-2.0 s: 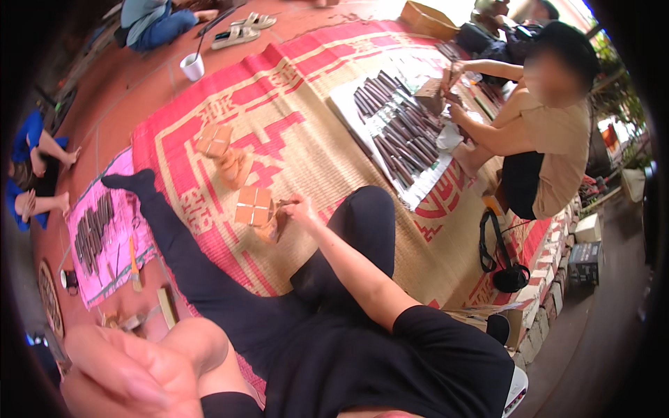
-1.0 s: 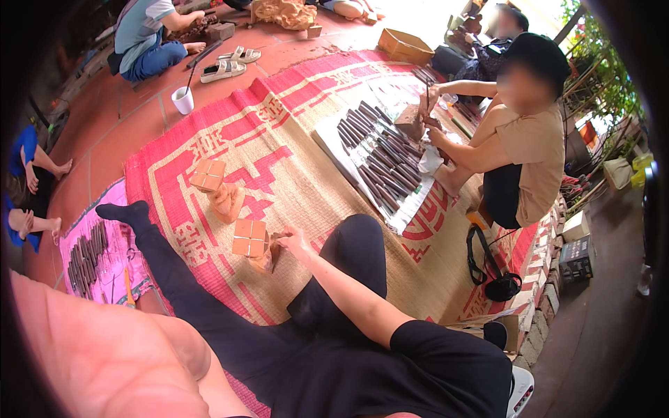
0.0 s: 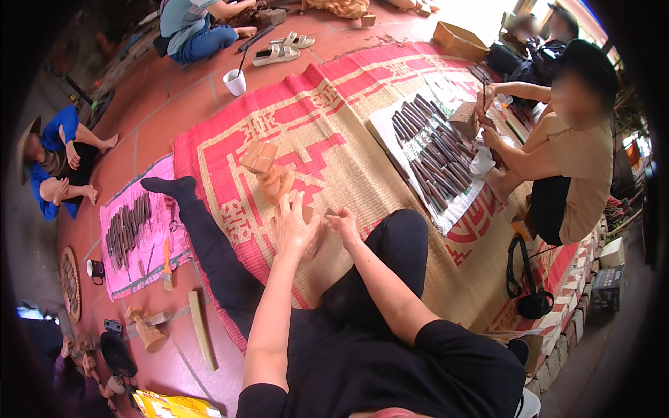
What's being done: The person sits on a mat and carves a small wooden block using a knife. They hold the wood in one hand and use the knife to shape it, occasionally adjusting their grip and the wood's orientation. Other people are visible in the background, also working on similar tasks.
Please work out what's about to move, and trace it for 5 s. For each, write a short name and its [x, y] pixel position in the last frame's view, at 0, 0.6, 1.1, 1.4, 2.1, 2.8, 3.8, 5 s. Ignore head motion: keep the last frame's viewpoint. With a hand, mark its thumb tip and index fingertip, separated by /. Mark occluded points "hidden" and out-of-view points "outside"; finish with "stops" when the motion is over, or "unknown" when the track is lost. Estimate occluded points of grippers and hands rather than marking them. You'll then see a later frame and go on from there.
carved wooden figurine with square base: [310, 230] [299, 232] [299, 233] [294, 236] [298, 239] [311, 240] [303, 239] [309, 234]
small dark knife blade: [332, 213] [328, 209] [308, 206] [299, 218] [305, 209] [299, 216] [297, 219] [304, 210]
left hand: [315, 217]/[300, 194] [294, 230]/[282, 220] [296, 230]/[286, 222] [289, 232]/[278, 226] [296, 243]/[284, 235] [299, 243]/[289, 234] [293, 239]/[281, 231] [296, 234]/[286, 224]
right hand: [328, 214]/[333, 215] [326, 211]/[328, 211] [305, 208]/[311, 209] [297, 221]/[302, 216] [302, 213]/[307, 212] [293, 219]/[303, 217] [294, 225]/[302, 222] [300, 213]/[307, 214]

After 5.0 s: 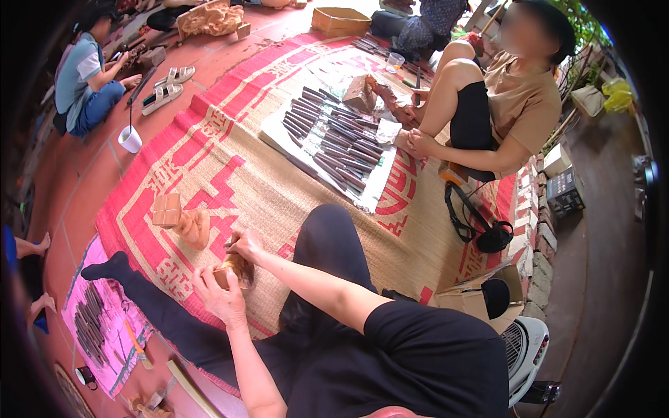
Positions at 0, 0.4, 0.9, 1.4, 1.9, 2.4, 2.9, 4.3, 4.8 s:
left hand: [227, 272]/[214, 268] [227, 272]/[213, 268] [221, 267]/[209, 262] [217, 268]/[205, 265] [220, 270]/[208, 266] [226, 268]/[213, 264] [225, 260]/[211, 256] [230, 261]/[216, 257] [237, 261]/[223, 257]

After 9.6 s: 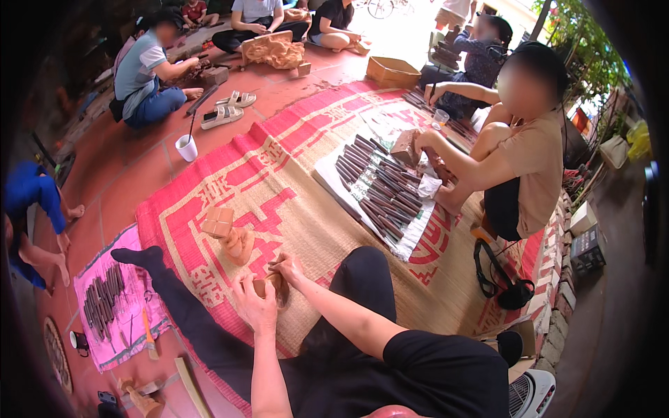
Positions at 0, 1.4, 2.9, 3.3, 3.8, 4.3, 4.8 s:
small dark knife blade: [275, 263] [275, 264] [264, 275] [266, 274] [264, 276] [268, 271] [269, 269]

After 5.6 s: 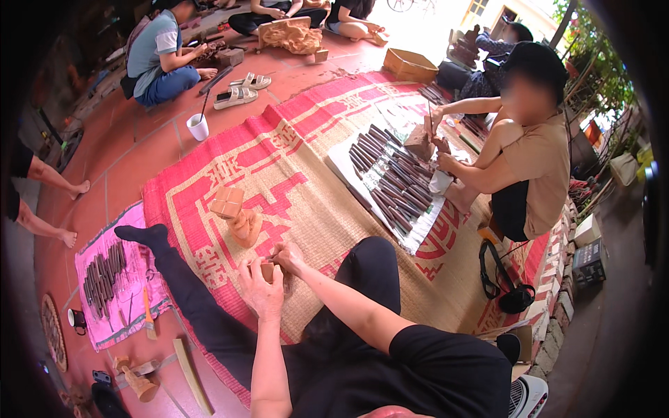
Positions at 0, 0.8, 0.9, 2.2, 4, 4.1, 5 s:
carved wooden figurine with square base: [273, 273] [273, 275] [272, 274] [277, 273] [279, 262] stops
small dark knife blade: [272, 256] [274, 256] [274, 256] [281, 248] [285, 242] [287, 241] hidden
left hand: [276, 269]/[262, 260] [275, 271]/[261, 261] [274, 271]/[260, 261] [276, 272]/[263, 262] [280, 261]/[265, 254] [281, 260]/[267, 253] [299, 289]/[287, 289]
right hand: [270, 259]/[277, 257] [271, 257]/[276, 255] [270, 260]/[275, 257] [278, 252]/[283, 250] [282, 248]/[286, 245] [283, 247]/[287, 245] [291, 250]/[293, 249]

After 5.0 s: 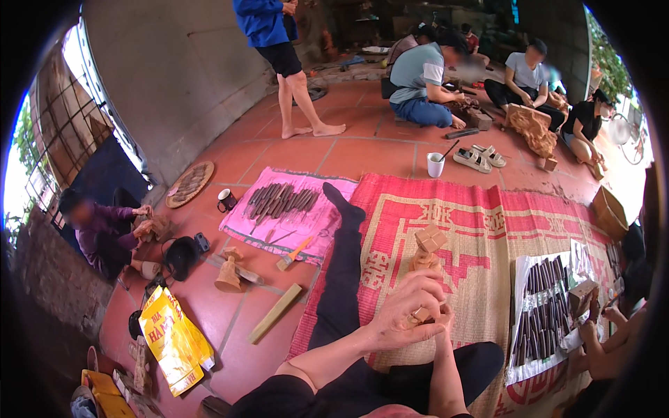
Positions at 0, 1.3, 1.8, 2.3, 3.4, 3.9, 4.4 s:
left hand: [443, 326]/[437, 320] outside/[359, 417] outside/[347, 417] outside [353, 404]/[374, 409] [360, 392]/[373, 398] [411, 296]/[414, 280]

